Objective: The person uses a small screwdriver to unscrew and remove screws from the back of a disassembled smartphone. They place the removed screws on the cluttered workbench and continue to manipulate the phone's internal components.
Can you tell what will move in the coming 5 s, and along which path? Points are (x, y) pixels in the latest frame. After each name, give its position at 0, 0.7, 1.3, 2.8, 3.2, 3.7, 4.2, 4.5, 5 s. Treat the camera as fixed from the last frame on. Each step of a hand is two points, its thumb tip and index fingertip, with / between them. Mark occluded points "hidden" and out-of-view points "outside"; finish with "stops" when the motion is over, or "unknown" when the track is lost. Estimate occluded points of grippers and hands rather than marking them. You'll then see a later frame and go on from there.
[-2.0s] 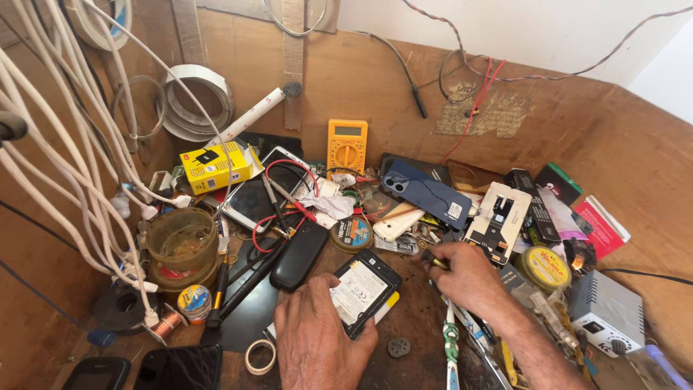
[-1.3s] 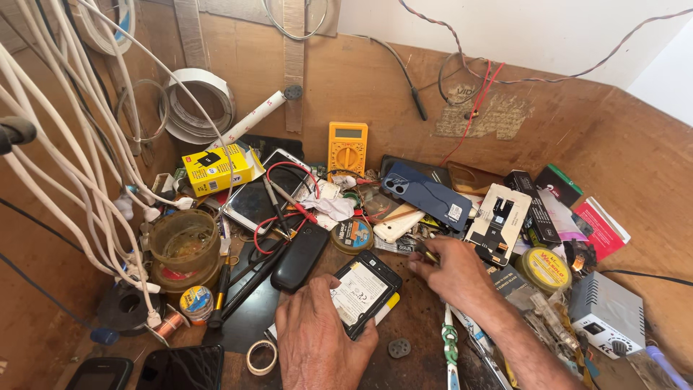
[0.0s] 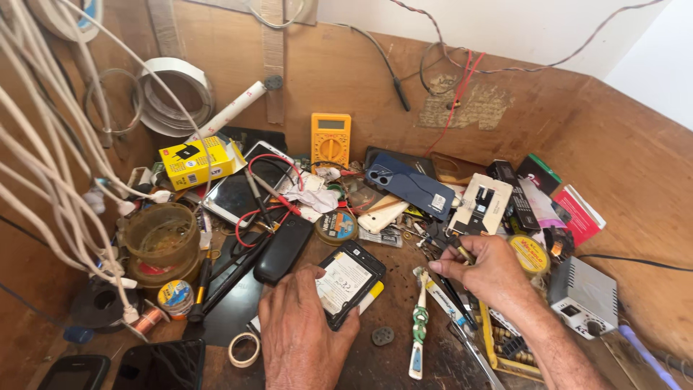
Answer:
small yellow and black screwdriver: (463, 252) (453, 281) (438, 306) (442, 303) (461, 288) (467, 273) (449, 281) (429, 290) (412, 298)
small round speaker magnet: (382, 336) (383, 324) (393, 325) (384, 335) (390, 331) (407, 330) stops
green and white toothbrush: (419, 323) (419, 323) (419, 323) (424, 329) (446, 316) hidden hidden hidden hidden
left hand: (353, 315)/(320, 265) (367, 329)/(377, 314) (381, 319)/(382, 314) (374, 332)/(373, 325) (378, 331)/(379, 325) (396, 330)/(393, 316) (360, 310)/(356, 294) (338, 304)/(333, 290) (334, 303)/(330, 285)
right hand: (432, 268)/(442, 265) (428, 287)/(435, 284) (410, 314)/(410, 309) (416, 315)/(447, 297) (433, 296)/(457, 276) (446, 275)/(461, 279) (430, 288)/(432, 283) (406, 304)/(419, 306) (394, 314)/(412, 314)

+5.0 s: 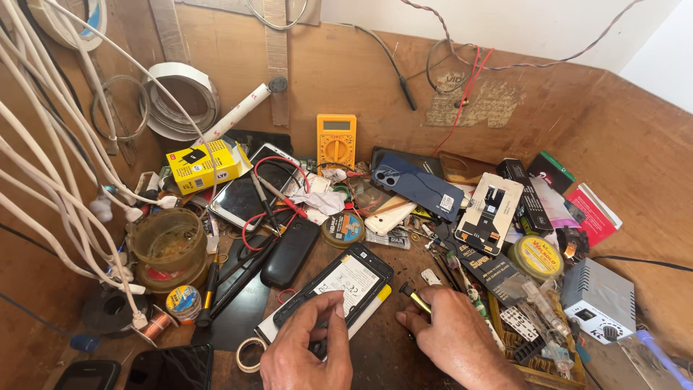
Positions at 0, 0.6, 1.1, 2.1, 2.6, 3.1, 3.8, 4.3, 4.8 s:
small yellow and black screwdriver: (420, 302) (459, 258) (422, 255) (405, 253) (386, 239) (376, 242) (376, 243) (378, 240) (394, 222)
left hand: (340, 309)/(335, 290) (359, 328)/(314, 260) (354, 326)/(309, 259) (342, 325)/(308, 271) stops
right hand: (402, 318)/(420, 318) (441, 259)/(432, 266) (407, 255)/(404, 255) (391, 253)/(395, 255) (374, 243)/(377, 246) (362, 246)/(367, 249) (362, 251)/(364, 249) (364, 249)/(366, 249) (384, 226)/(384, 234)

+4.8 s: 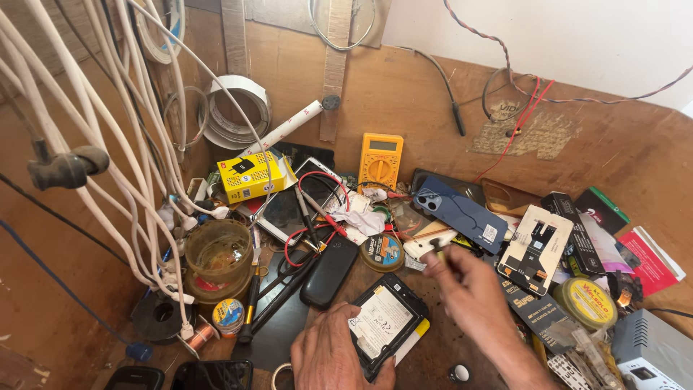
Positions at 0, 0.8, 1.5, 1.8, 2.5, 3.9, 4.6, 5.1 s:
small yellow and black screwdriver: (442, 258) (438, 276) (437, 277) (436, 277) (425, 260) (427, 262) (431, 258) (494, 251)
right hand: (432, 261)/(429, 269) (433, 282)/(451, 251) (432, 282)/(449, 252) (430, 282)/(446, 252) (412, 257)/(431, 239) (412, 265)/(427, 237) (414, 263)/(435, 239) (482, 249)/(508, 228)

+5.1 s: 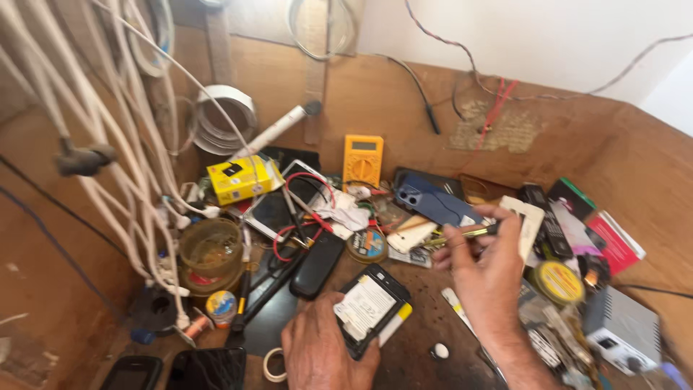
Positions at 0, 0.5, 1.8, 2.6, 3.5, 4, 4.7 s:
black smartphone with open back: (362, 311) (372, 313) (358, 320) (358, 320) (358, 320) (358, 320) (379, 307)
small yellow and black screwdriver: (463, 233) (534, 268) (509, 297) (496, 305) (534, 300) (494, 331) (488, 290)
white and yellow glue tube: (456, 307) (456, 307) (456, 307) (476, 321) (503, 313) (498, 301) (498, 301)
left hand: (372, 347)/(337, 286) (377, 345)/(348, 292) (435, 339)/(441, 322) (423, 331)/(427, 318) (417, 332)/(420, 308) (410, 334)/(413, 311) (403, 339)/(360, 262)
right hand: (452, 232)/(475, 212) (524, 270)/(533, 247) (491, 302)/(500, 297) (474, 324)/(484, 322) (506, 309)/(514, 309) (479, 358)/(493, 346) (473, 296)/(481, 297)

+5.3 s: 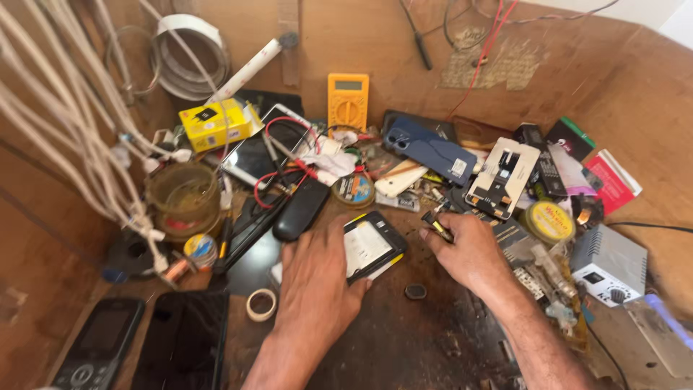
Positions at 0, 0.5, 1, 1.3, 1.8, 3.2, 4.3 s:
black smartphone with open back: (357, 251) (354, 260) (357, 265) (364, 264) (359, 276) (361, 267) (359, 262)
small yellow and black screwdriver: (440, 229) (438, 244) (444, 273) (444, 281) (440, 297) (445, 292) (466, 260)
flat white printed screen packet: (381, 269) (376, 283) (366, 297) stops
left hand: (365, 287)/(347, 214) (364, 302)/(345, 231) (356, 301)/(340, 239) (365, 294)/(349, 231) (384, 301)/(343, 244) (378, 303)/(348, 237) (370, 292)/(334, 221)
right hand: (426, 236)/(433, 236) (420, 255)/(428, 244) (420, 293)/(440, 275) (419, 290)/(447, 270) (409, 300)/(443, 282) (427, 292)/(450, 281) (454, 267)/(453, 256)

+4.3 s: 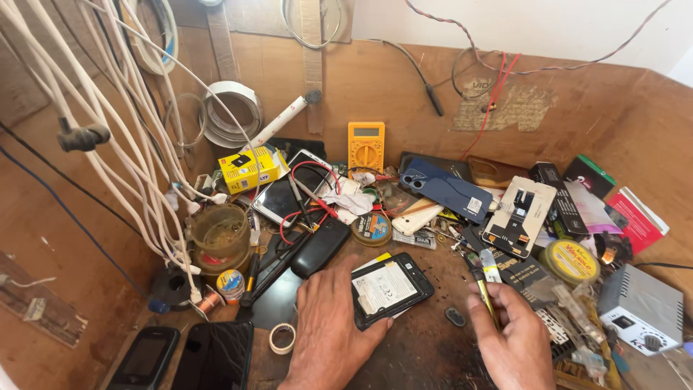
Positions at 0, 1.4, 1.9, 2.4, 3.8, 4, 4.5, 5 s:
black smartphone with open back: (375, 292) (365, 286) (373, 291) (403, 297) (393, 249) (395, 253) stops
small yellow and black screwdriver: (484, 292) (456, 247) (455, 292) stops
left hand: (386, 323)/(351, 252) (376, 318)/(337, 249) (383, 320)/(334, 251) (390, 332)/(365, 239) (417, 257)/(377, 236) (415, 253)/(383, 238) (428, 258)/(389, 240) (432, 259)/(393, 239)
right hand: (472, 300)/(471, 288) (457, 257)/(476, 224) (424, 312)/(435, 239) (416, 339)/(403, 269) (434, 247)/(405, 254) (435, 237)/(400, 270) (417, 232)/(406, 235) (413, 234)/(406, 237)

